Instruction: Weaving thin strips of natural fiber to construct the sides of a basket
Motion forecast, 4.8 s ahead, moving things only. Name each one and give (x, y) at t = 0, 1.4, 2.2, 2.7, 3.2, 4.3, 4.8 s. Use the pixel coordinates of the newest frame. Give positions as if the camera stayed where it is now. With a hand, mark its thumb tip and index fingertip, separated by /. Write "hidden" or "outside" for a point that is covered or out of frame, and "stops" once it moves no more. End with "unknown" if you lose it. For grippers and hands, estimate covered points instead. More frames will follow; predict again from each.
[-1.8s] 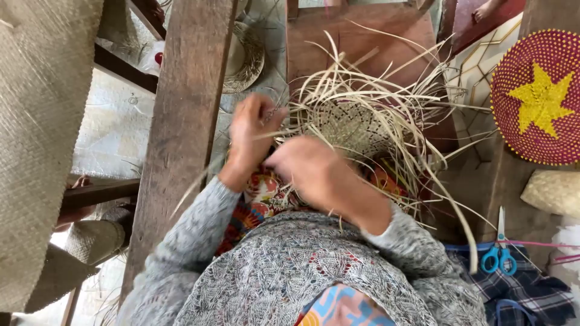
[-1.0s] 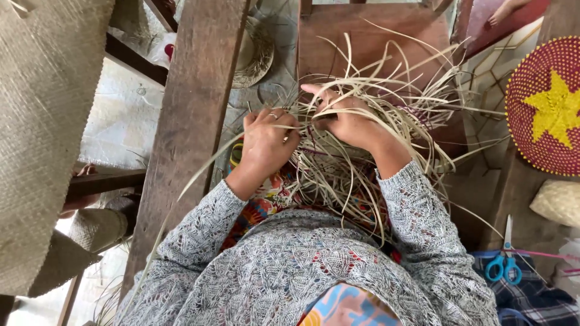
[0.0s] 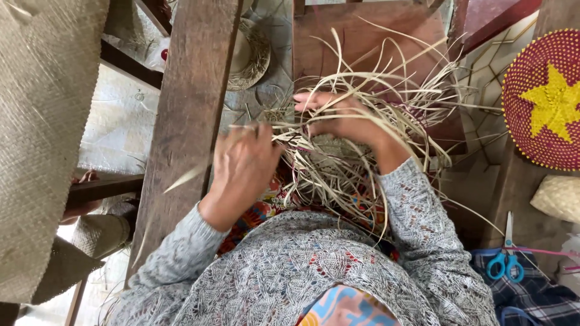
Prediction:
left hand: (285, 145)/(274, 136) (297, 131)/(297, 129) (296, 135)/(298, 136) (302, 138)/(300, 139) (300, 134)/(303, 134) (305, 134)/(306, 134) (306, 130)/(305, 124)
right hand: (308, 131)/(292, 96) (323, 137)/(325, 141) (315, 142)/(317, 137) (305, 126)/(305, 121) (308, 139)/(307, 140) (314, 138)/(311, 135) (318, 145)/(315, 140)

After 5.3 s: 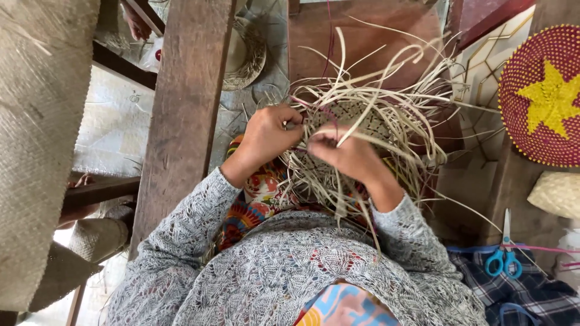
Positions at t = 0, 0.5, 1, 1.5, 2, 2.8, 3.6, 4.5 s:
right hand: (310, 154)/(309, 153) (312, 141)/(314, 148) (316, 118)/(317, 119) (306, 117)/(308, 114) (312, 149)/(309, 141) (316, 121)/(313, 115) (318, 108)/(319, 113) (356, 121)/(294, 161)

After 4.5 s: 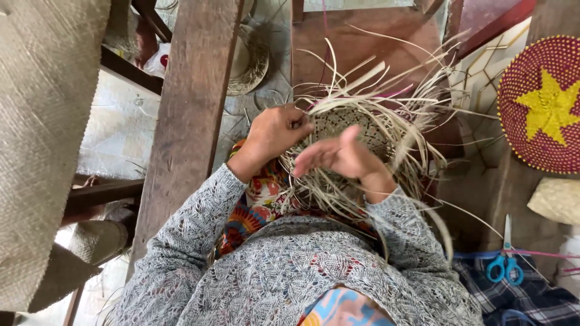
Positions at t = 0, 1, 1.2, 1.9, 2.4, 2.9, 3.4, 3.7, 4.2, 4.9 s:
partly woven fiber basket: (346, 141) (335, 145) (331, 145) (338, 147) (341, 147) stops
left hand: (314, 128)/(302, 129) (289, 132)/(291, 126) (286, 133)/(289, 128) (308, 130)/(305, 125) (310, 135)/(303, 113) (290, 137)/(290, 131) (259, 119)/(259, 119) (293, 126)/(294, 124) (316, 129)/(312, 123) (304, 135)/(307, 131)
right hand: (359, 126)/(297, 165) (333, 111)/(331, 120) (340, 109)/(335, 108) (320, 123)/(316, 120) (319, 124)/(305, 115) (299, 131)/(298, 126) (302, 129)/(305, 129) (303, 134)/(305, 131) (318, 134)/(321, 120) (312, 139)/(315, 133)

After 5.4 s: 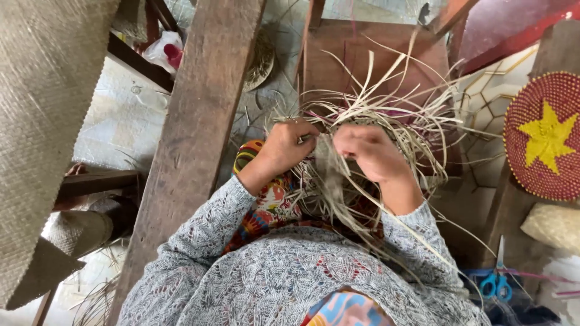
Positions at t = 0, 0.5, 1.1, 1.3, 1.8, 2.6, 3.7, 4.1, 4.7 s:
partly woven fiber basket: (352, 158) (354, 152) (355, 152) (356, 154) (355, 152) (359, 154) (364, 158) (361, 158) (353, 156)
left hand: (316, 139)/(321, 134) (318, 133)/(323, 128) (319, 138)/(323, 134) (322, 144)/(322, 139) (312, 133)/(320, 135) (320, 149)/(320, 142) (322, 150)/(318, 149) (320, 157)/(316, 151) (316, 148)/(316, 145)
right hand: (343, 145)/(343, 155) (325, 136)/(324, 129) (324, 125)/(322, 126) (325, 121)/(325, 122) (327, 125)/(327, 122) (324, 131)/(323, 130) (329, 143)/(328, 142) (321, 134)/(321, 133) (329, 151)/(324, 138)

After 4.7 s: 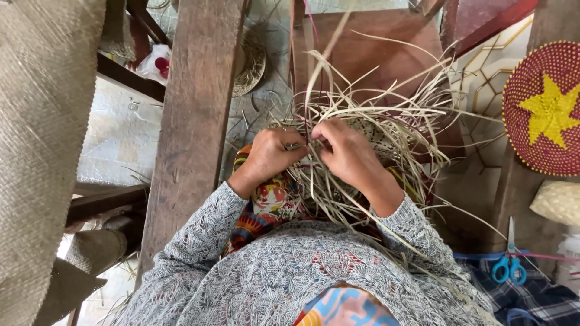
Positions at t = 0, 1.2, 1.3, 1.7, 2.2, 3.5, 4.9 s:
left hand: (308, 148)/(308, 145) (310, 151)/(298, 146) (313, 155)/(296, 134) (312, 137)/(301, 148) (317, 143)/(303, 157) (325, 144)/(319, 135) (310, 142)/(306, 134)
right hand: (323, 149)/(316, 137) (309, 168)/(307, 170) (307, 166)/(304, 166) (305, 211)/(304, 209) (397, 236)/(388, 236) (326, 147)/(325, 141) (343, 148)/(339, 141)

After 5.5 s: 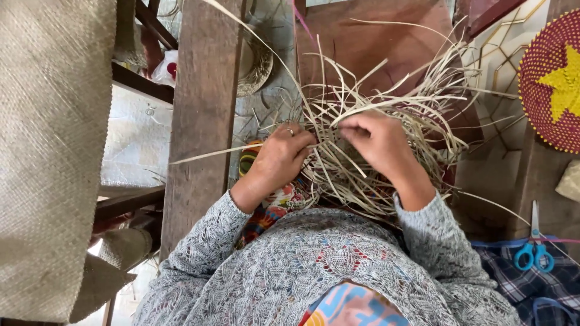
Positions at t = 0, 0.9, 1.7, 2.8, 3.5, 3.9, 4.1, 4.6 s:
partly woven fiber basket: (359, 147) (358, 147) (359, 149) (359, 149) (362, 148) (361, 148) (362, 148) (393, 162)
left hand: (313, 148)/(314, 144) (306, 149)/(311, 142) (309, 153)/(312, 149) (317, 154)/(318, 149) (322, 151)/(321, 149) (318, 151)/(319, 143) (317, 149)/(319, 144) (357, 150)/(355, 148)
right hand: (341, 137)/(339, 129) (333, 134)/(321, 121) (320, 148)/(308, 124) (334, 164)/(333, 165) (323, 140)/(325, 150) (335, 134)/(331, 129) (333, 135)/(333, 133) (376, 140)/(380, 139)

